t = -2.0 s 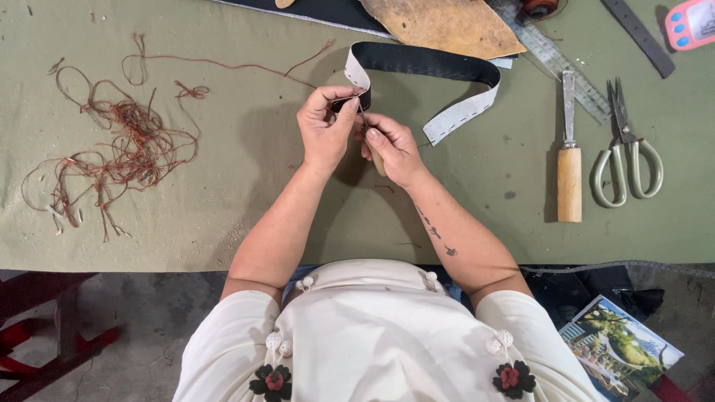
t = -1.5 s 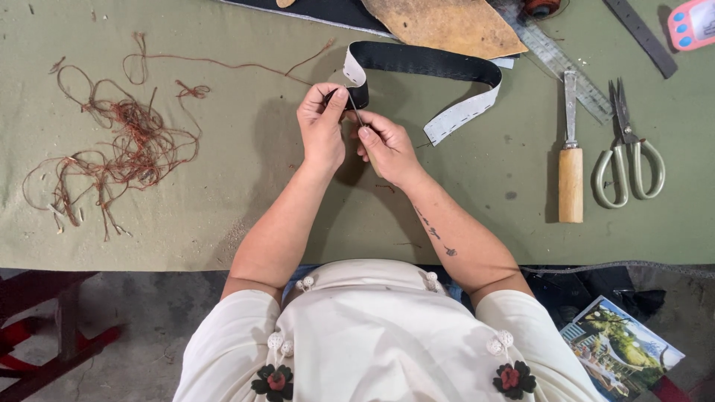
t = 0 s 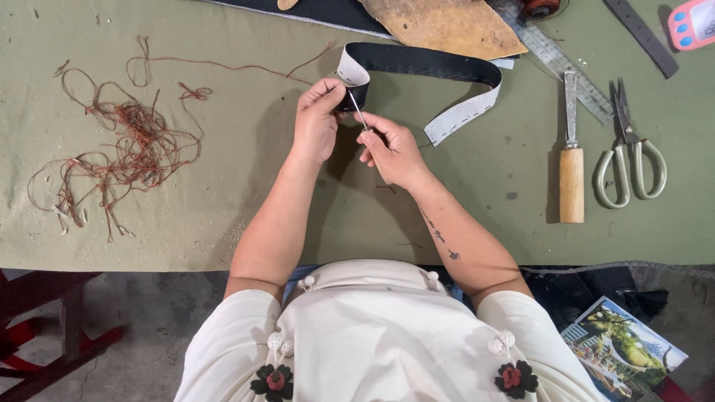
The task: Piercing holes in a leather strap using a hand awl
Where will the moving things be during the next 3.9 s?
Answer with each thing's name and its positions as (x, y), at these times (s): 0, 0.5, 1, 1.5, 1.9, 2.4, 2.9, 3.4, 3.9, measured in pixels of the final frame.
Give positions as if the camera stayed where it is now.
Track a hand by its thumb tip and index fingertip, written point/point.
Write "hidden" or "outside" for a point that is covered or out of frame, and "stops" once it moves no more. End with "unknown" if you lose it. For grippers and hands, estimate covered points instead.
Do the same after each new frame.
black and white leather strap: (419, 61) (415, 61) (416, 61) (416, 62) (415, 61) (416, 63) (404, 61) (375, 67) (407, 67)
wooden-handled awl: (366, 127) (367, 129) (364, 130) (364, 130) (373, 122) (383, 118) (446, 104) (511, 100) (411, 123)
long strand of brown thread: (212, 64) (212, 64) (212, 64) (212, 64) (212, 64) (230, 74) (382, 76) (392, 58) (391, 121)
left hand: (342, 88)/(345, 90) (344, 90)/(349, 94) (337, 91)/(339, 94) (341, 93)/(341, 92) (347, 91)/(353, 85) (357, 98)/(363, 94) (314, 77)/(321, 73) (246, 65)/(249, 61) (365, 103)/(363, 105)
right hand: (365, 134)/(358, 116) (365, 135)/(359, 109) (364, 136)/(355, 107) (360, 135)/(355, 106) (369, 126)/(362, 108) (377, 120)/(376, 94) (451, 82)/(461, 55) (538, 72)/(563, 54) (374, 131)/(420, 75)

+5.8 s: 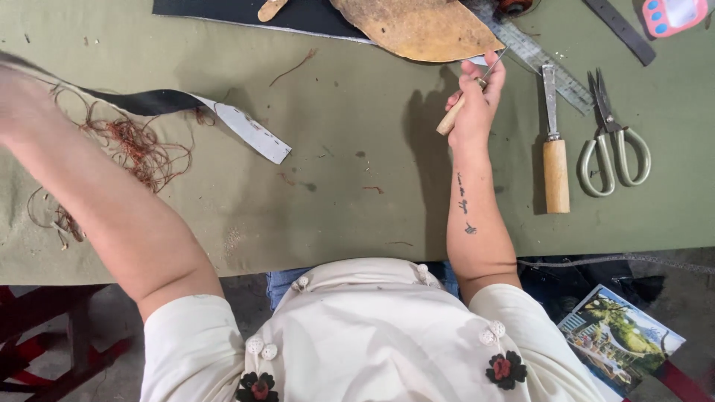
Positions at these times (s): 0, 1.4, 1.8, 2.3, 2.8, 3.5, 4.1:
black and white leather strap: hidden (228, 125) (227, 124) (227, 123) (230, 123) (233, 125) (241, 131)
wooden-handled awl: (464, 103) (365, 129) (365, 128) (365, 128) (365, 130) (367, 122) (397, 102)
right hand: (465, 80)/(482, 53) (361, 135)/(350, 109) (360, 134)/(350, 109) (360, 134)/(350, 108) (361, 134)/(351, 107) (363, 128)/(358, 103) (388, 104)/(390, 83)

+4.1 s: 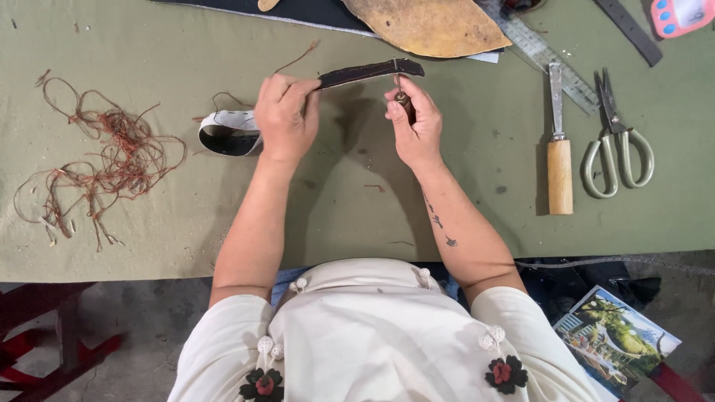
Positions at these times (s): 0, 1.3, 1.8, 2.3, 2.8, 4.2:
black and white leather strap: (240, 128) (259, 118) stops
wooden-handled awl: (402, 100) (370, 115) (366, 119) (364, 121) (367, 121) (377, 115)
long strand of brown thread: (223, 98) (223, 98) (223, 98) (223, 98) (223, 98) (261, 94)
left hand: (311, 84)/(316, 85) (354, 105)/(350, 105) (330, 108)/(336, 102) (348, 104)/(344, 103) (353, 106)/(349, 93) (331, 95)/(333, 90)
right hand: (393, 103)/(395, 80) (366, 120)/(361, 97) (364, 125)/(357, 107) (363, 127)/(357, 109) (361, 128)/(357, 108) (368, 120)/(368, 101)

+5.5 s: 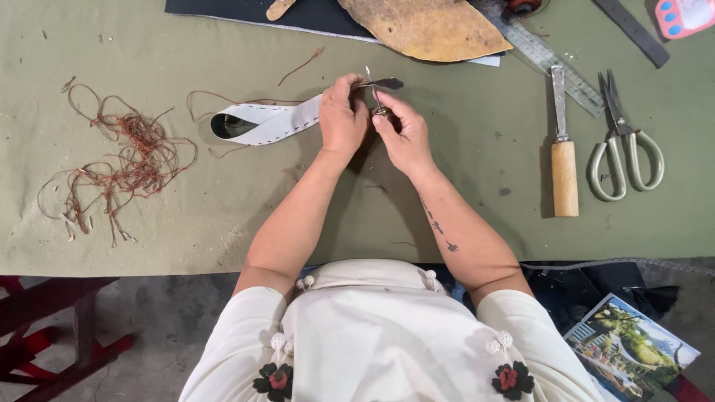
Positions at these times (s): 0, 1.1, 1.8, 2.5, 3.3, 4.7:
black and white leather strap: (266, 121) (264, 121) (264, 121) (267, 103) (268, 88) (268, 86)
left hand: (354, 99)/(362, 81) (353, 99)/(357, 90) (362, 91)/(362, 91) (351, 84)/(351, 91) (349, 82)/(348, 91) (353, 84)/(354, 93)
right hand: (379, 117)/(376, 92) (369, 124)/(369, 98) (373, 121)/(373, 97) (375, 126)/(370, 101) (377, 127)/(368, 105) (378, 125)/(369, 108)

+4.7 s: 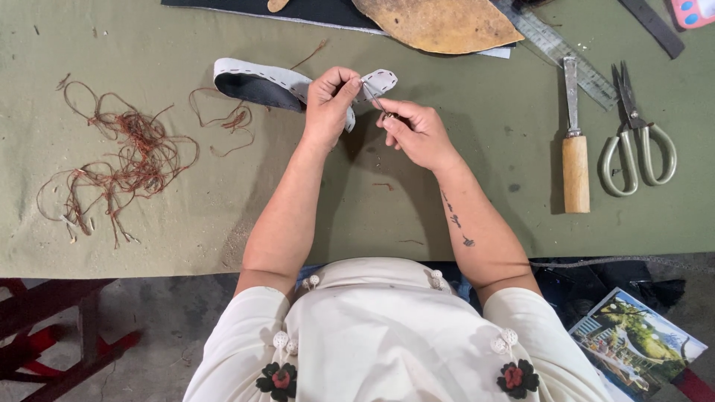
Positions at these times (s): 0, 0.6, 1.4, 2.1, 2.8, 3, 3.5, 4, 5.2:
wooden-handled awl: (388, 115) (390, 111) (388, 115) (392, 110) (391, 111) (393, 111) (391, 114) (397, 133) (391, 112)

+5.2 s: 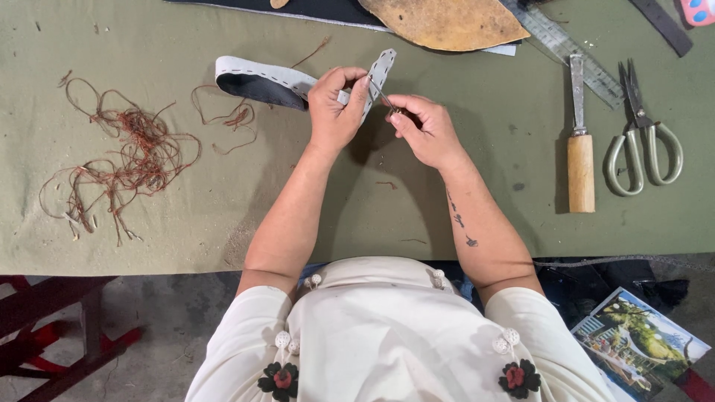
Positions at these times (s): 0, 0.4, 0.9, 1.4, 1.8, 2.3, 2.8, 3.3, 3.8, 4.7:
wooden-handled awl: (394, 111) (396, 113) (396, 113) (395, 113) (397, 112) (398, 114) (394, 116) (396, 116) (400, 112) (404, 137)

